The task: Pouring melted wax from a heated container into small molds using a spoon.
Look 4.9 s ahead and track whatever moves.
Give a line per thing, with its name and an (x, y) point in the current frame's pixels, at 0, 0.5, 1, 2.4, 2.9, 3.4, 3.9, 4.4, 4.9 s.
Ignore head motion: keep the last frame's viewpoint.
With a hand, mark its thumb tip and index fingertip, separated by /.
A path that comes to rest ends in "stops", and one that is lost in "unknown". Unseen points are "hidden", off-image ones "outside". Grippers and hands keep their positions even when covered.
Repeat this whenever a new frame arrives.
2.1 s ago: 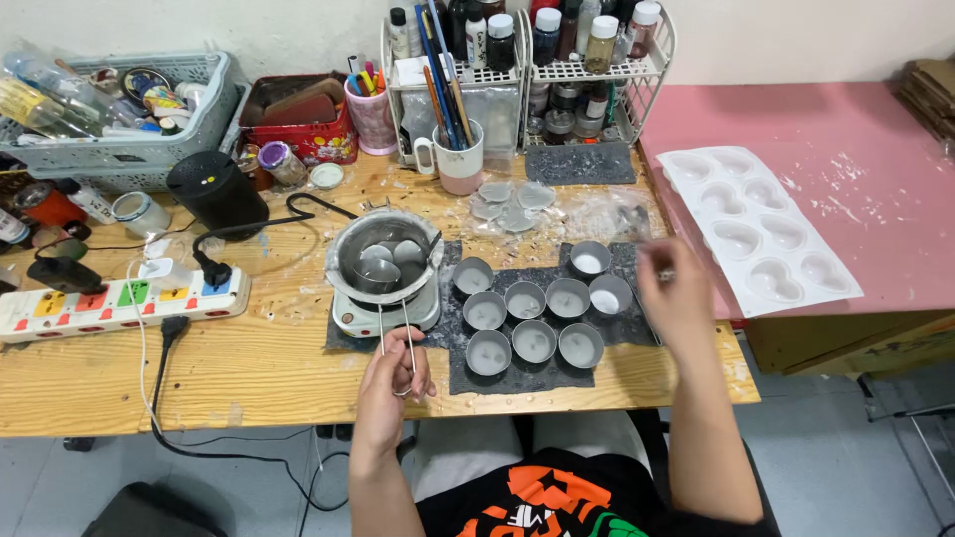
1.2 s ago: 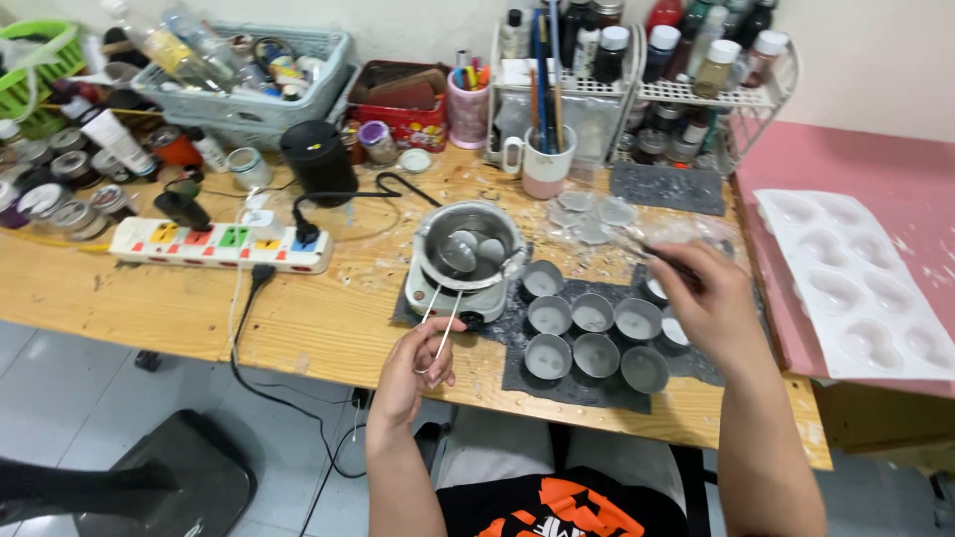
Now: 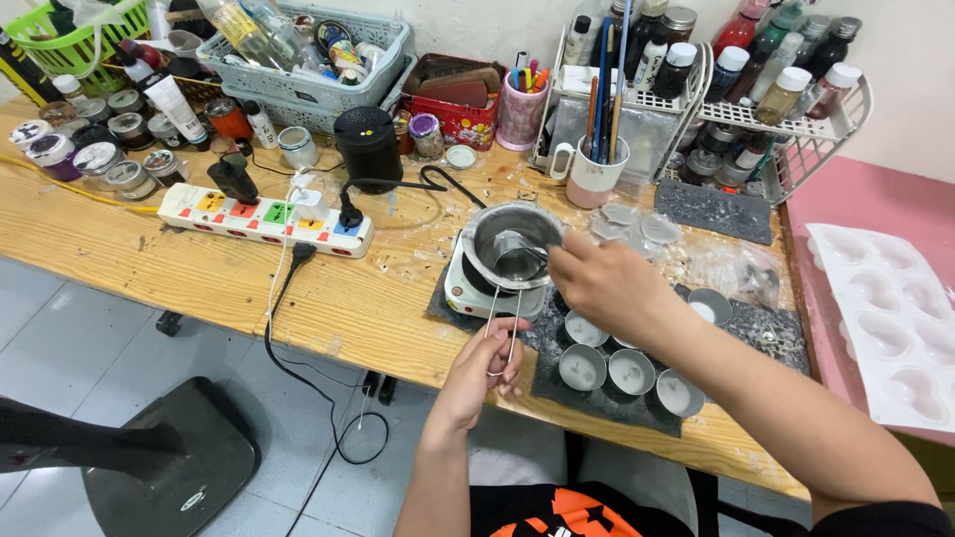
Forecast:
metal tweezers: (539, 251) (563, 274) (576, 279) (629, 207) (571, 245) (567, 278) (587, 259) (653, 214) (687, 283)
small aluminium tealight cup: (512, 248) (528, 259) (536, 262) (583, 205) (531, 242) (532, 260) (541, 246) (614, 226) (644, 292)
left hand: (501, 332)/(528, 330) (516, 334)/(541, 328) (519, 333)/(543, 328) (522, 335)/(544, 328) (525, 335)/(543, 329) (527, 335)/(544, 327) (516, 323)/(544, 328) (504, 323)/(531, 333) (509, 325)/(533, 333)
right hand: (570, 283)/(572, 276) (599, 310)/(587, 284) (595, 308)/(598, 293) (639, 215)/(647, 218) (583, 277)/(583, 265) (596, 310)/(589, 289) (590, 271)/(603, 269) (664, 224)/(669, 222) (696, 287)/(700, 287)

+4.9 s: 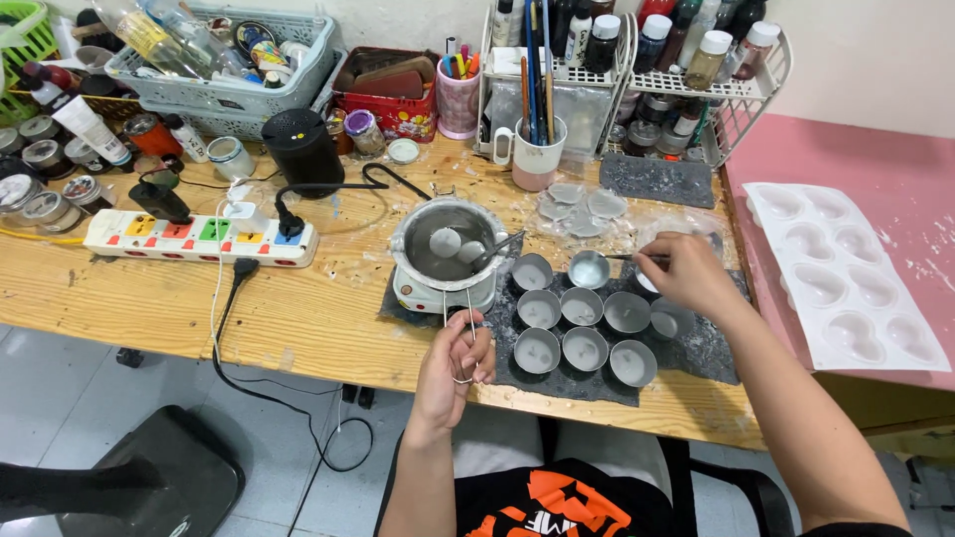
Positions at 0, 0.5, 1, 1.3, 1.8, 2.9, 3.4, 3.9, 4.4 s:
metal spoon: (495, 249) (495, 249) (495, 249) (495, 249) (473, 237) (445, 208) (471, 228) (444, 214) (464, 221)
metal tweezers: (627, 257) (666, 241) (721, 312) (710, 319) (685, 333) stops
right hand: (639, 259)/(643, 258) (671, 251)/(674, 244) (718, 315)/(731, 317) (670, 282)/(675, 264) (516, 237)/(502, 238) (504, 247)/(499, 238) (523, 223)/(510, 233) (515, 237)/(501, 234) (517, 228)/(512, 227)

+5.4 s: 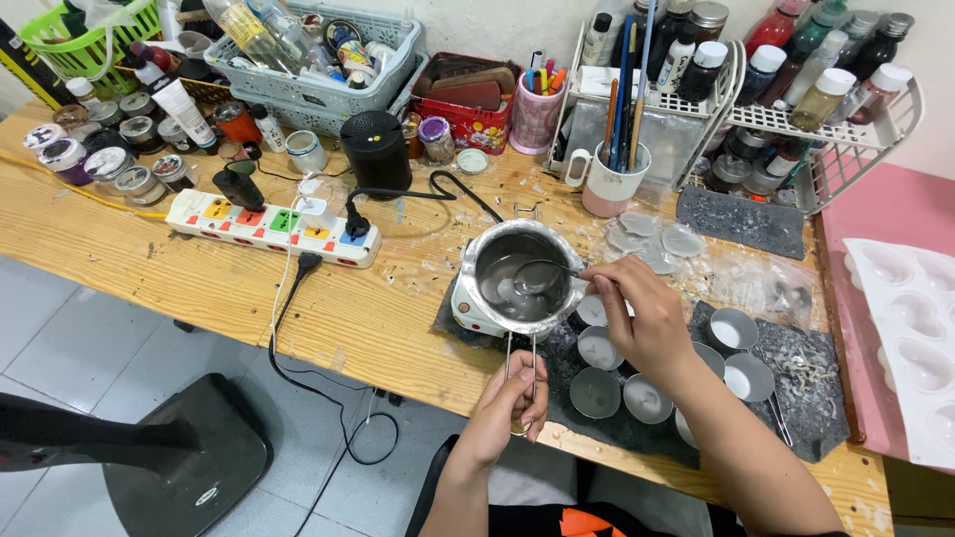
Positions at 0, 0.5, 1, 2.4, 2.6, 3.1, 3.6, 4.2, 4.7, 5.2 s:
metal spoon: (552, 270) (554, 274) (557, 265) (550, 256) (555, 259) (560, 276) (536, 309) (569, 283) (554, 270) (568, 280)
right hand: (593, 279)/(585, 274) (607, 269)/(594, 267) (588, 283)/(582, 274) (597, 269)/(586, 262) (585, 279)/(577, 266) (604, 268)/(589, 267) (570, 326)/(559, 313) (605, 263)/(586, 268) (583, 284)/(572, 269) (602, 265)/(585, 269)

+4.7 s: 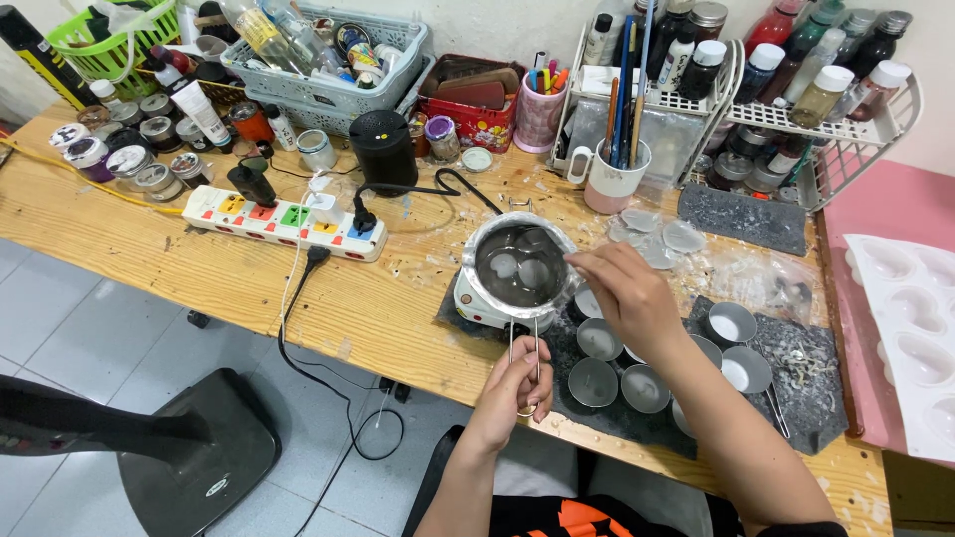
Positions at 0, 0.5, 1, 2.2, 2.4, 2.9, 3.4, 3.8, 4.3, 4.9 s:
metal spoon: (555, 258) (569, 269) (547, 269) (550, 259) (552, 260) (550, 269) (555, 271) (548, 278) (556, 262) (563, 259)
right hand: (583, 271)/(572, 256) (602, 254)/(586, 259) (576, 284)/(569, 273) (588, 272)/(581, 265) (586, 272)/(579, 265) (600, 261)/(588, 260) (613, 251)/(596, 253) (603, 262)/(586, 264) (599, 269)/(588, 265) (607, 255)/(596, 252)

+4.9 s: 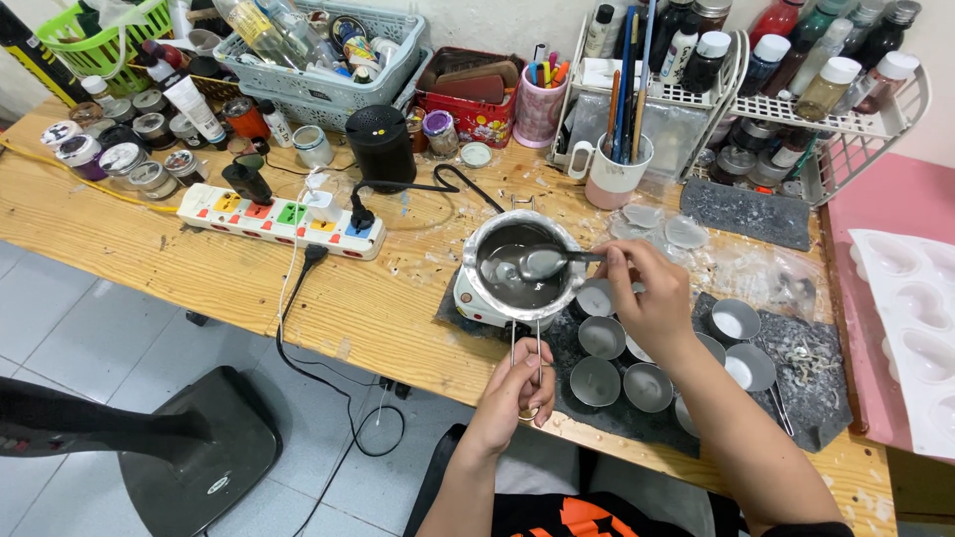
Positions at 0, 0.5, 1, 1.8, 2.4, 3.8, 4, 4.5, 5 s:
metal tweezers: (782, 409) (782, 409) (782, 409) (744, 302) (528, 288) (615, 235) (608, 251) (787, 295) (888, 408)
right hand: (609, 254)/(598, 250) (585, 278)/(587, 250) (834, 365)/(839, 364) (767, 319)/(767, 292) (552, 295)/(551, 281) (636, 246)/(640, 238) (633, 260)/(636, 252) (816, 315)/(821, 305) (871, 411)/(880, 402)

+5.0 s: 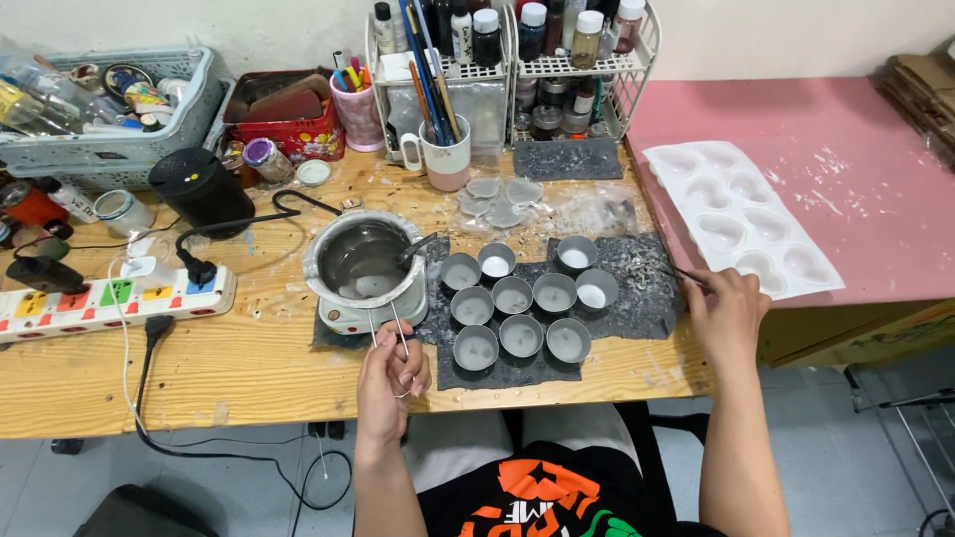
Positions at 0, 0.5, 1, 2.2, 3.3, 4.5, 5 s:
metal spoon: (416, 246) (416, 246) (416, 246) (383, 246) (396, 242) (376, 271) (384, 241)
metal tweezers: (689, 277) (654, 295) (627, 289) (562, 305) stops
right hand: (687, 285)/(691, 275) (656, 306)/(662, 299) (626, 290)/(627, 281) (406, 245)/(405, 240) (407, 229)/(408, 231) (404, 268)/(399, 265) (399, 248)/(398, 241)

